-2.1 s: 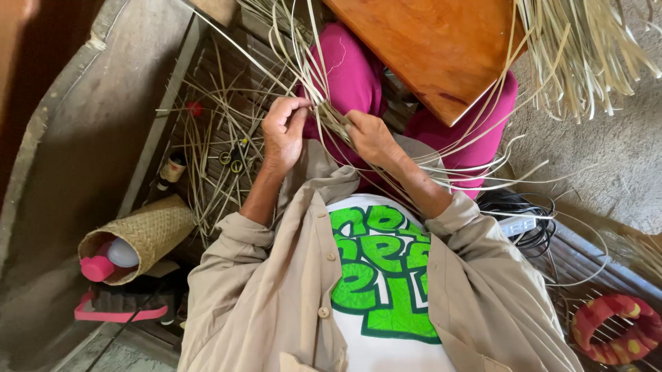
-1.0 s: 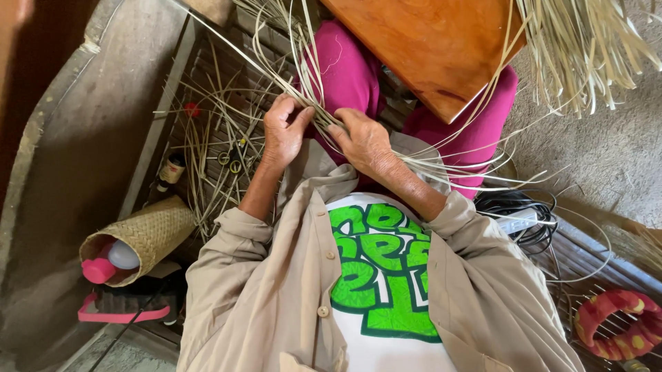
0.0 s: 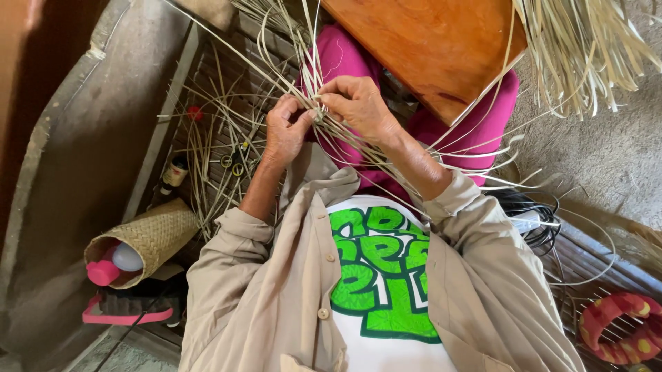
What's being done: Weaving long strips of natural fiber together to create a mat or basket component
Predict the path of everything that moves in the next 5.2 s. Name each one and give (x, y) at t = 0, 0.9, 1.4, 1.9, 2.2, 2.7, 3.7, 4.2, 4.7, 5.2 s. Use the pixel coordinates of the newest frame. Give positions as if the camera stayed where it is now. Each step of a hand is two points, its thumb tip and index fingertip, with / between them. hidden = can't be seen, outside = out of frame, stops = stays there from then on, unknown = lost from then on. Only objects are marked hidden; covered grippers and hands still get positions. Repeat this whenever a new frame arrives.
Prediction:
large bundle of loose fiber strips: (577, 46) (577, 46) (577, 46) (577, 46) (577, 46) (577, 46) (577, 46) (576, 51) (573, 43) (598, 52)
left hand: (315, 112)/(308, 111) (314, 108)/(309, 121) (314, 104)/(311, 116) (320, 112)/(311, 118) (315, 107)/(311, 114) (329, 109)/(322, 102) (325, 101)/(321, 87) (361, 170)/(369, 162) (367, 165)/(369, 161) (380, 169)/(370, 158)
right hand: (322, 98)/(315, 93) (324, 101)/(325, 101) (342, 112)/(337, 111) (327, 131)/(327, 132) (342, 138)/(342, 146) (436, 186)/(441, 196) (600, 96)/(596, 89) (600, 49)/(611, 32) (591, 37)/(602, 22) (581, 69)/(580, 67)

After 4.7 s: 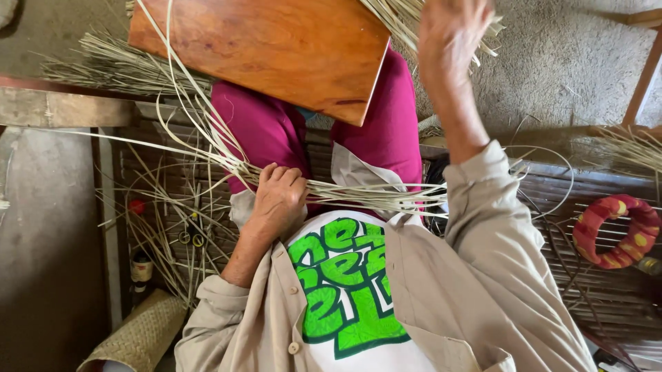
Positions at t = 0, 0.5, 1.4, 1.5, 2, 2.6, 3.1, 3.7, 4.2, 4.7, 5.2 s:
partly woven bunch of fiber strips: (244, 172) (244, 172) (231, 167) stops
large bundle of loose fiber strips: (414, 21) (424, 26) (401, 26) (418, 29) stops
single long fiber strip: hidden hidden (371, 99) (386, 157) (304, 111) (300, 131) (295, 119) (181, 120) (274, 168) (258, 169) (141, 161)
left hand: (303, 190)/(304, 186) (316, 189)/(302, 183) outside outside (302, 131)/(296, 110) (294, 126)/(291, 133) (278, 131)/(278, 127) outside (280, 182)/(270, 184) (246, 186)/(247, 201) outside
right hand: (436, 4)/outside (428, 40)/(431, 37) (347, 147)/(349, 148) (395, 175)/(396, 177) (316, 117)/(310, 112) (309, 136)/(307, 135) (321, 96)/(319, 99) (410, 9)/(404, 11) (274, 169)/(260, 161) (283, 149)/(273, 149) (369, 40)/(361, 47)

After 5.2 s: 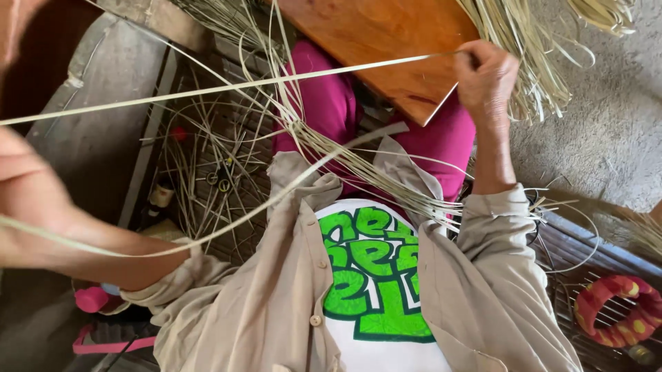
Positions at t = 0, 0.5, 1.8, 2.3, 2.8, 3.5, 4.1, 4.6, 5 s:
single long fiber strip: (238, 86) (312, 100) (329, 96) (314, 116) (337, 98) (350, 85) (352, 87) stops
left hand: (32, 153)/(17, 185) (311, 112)/(306, 106) outside (311, 119)/(309, 118) (292, 123)/(288, 123) (291, 126)/(288, 125) (290, 125)/(292, 123) (290, 124)/(286, 122) (290, 122)/(284, 121)
right hand: (467, 49)/(456, 53) (330, 119)/(318, 102) (488, 168)/(488, 167) (320, 117)/(323, 119) (322, 147)/(316, 145) (291, 120)/(287, 118) (294, 114)/(287, 113) stops

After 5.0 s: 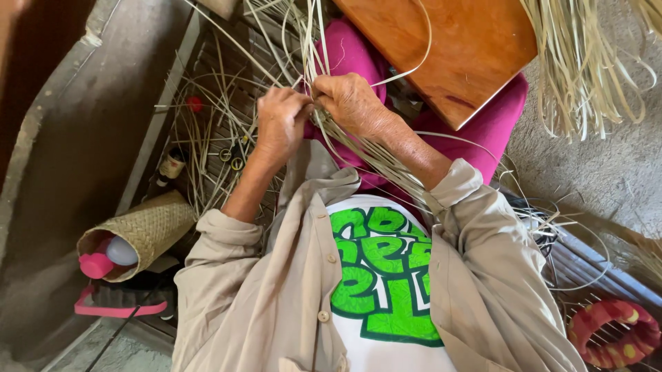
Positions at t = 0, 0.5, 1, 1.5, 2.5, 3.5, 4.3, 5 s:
partly woven bunch of fiber strips: (317, 112) (320, 114) (330, 122) (329, 121) (330, 116) (325, 127) (319, 133) (325, 140)
single long fiber strip: (385, 82) (386, 84) (389, 91) (391, 91) (403, 80) hidden hidden hidden
left hand: (315, 107)/(310, 106) (317, 109)/(317, 108) (322, 112)/(322, 111) (326, 113)/(326, 111) (325, 113)/(318, 117) (324, 118)/(314, 125) (291, 108)/(273, 97) (318, 142)/(309, 135)
right hand: (319, 101)/(314, 98) (317, 118)/(318, 118) (338, 121)/(334, 122) (332, 125)/(330, 123) (329, 105)/(341, 107) (331, 164)/(332, 130) (334, 150)/(325, 143) (333, 166)/(334, 157)

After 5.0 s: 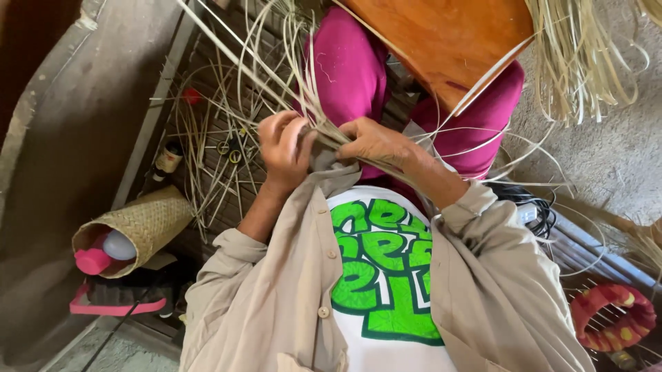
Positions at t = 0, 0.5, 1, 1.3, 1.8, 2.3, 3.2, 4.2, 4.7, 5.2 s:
partly woven bunch of fiber strips: (325, 129) (339, 130) (343, 98) (336, 93) (332, 90) (334, 92) (329, 85) (327, 85) (330, 85) (334, 76)
large bundle of loose fiber strips: (573, 57) (573, 57) (573, 57) (573, 57) (573, 57) (573, 57) (573, 57) (600, 48) (614, 44) (616, 52)
left hand: (316, 134)/(307, 127) (329, 83)/(337, 65) unknown
right hand: (331, 158)/(332, 150) (366, 137)/(359, 128) (370, 113)/(365, 91) (361, 109)/(359, 86) (359, 109)/(357, 86) (357, 110)/(357, 88) (526, 120)/(520, 127) unknown

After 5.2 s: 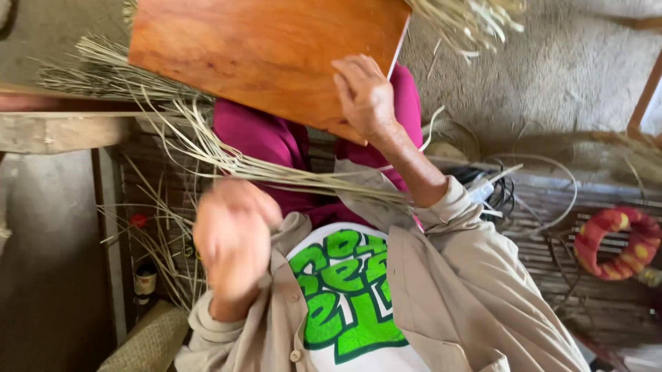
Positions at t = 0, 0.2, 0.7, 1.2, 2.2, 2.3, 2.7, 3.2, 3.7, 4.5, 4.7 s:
single long fiber strip: hidden hidden (437, 46) (439, 46) (285, 124) (280, 100) (309, 151) (305, 145) (233, 151) (291, 198) (271, 203)
left hand: (242, 241)/(247, 245) (240, 346)/(279, 318) (262, 358)/(294, 326) (293, 276)/(299, 267) (166, 132)/(154, 130) (169, 132)/(161, 112) (318, 156)/(315, 156) (281, 155)/(279, 156) (29, 228)/(54, 245) (293, 210)/(286, 210) (245, 213)/(241, 210)
right hand: (341, 70)/(337, 60) (405, 77)/(407, 71) (452, 61)/(443, 52) (451, 40)/(444, 38) (406, 113)/(407, 116) (386, 128)/(388, 130) (319, 159)/(317, 154) (333, 134)/(331, 131) (406, 77)/(400, 84) (290, 205)/(287, 203) (298, 196)/(289, 194)

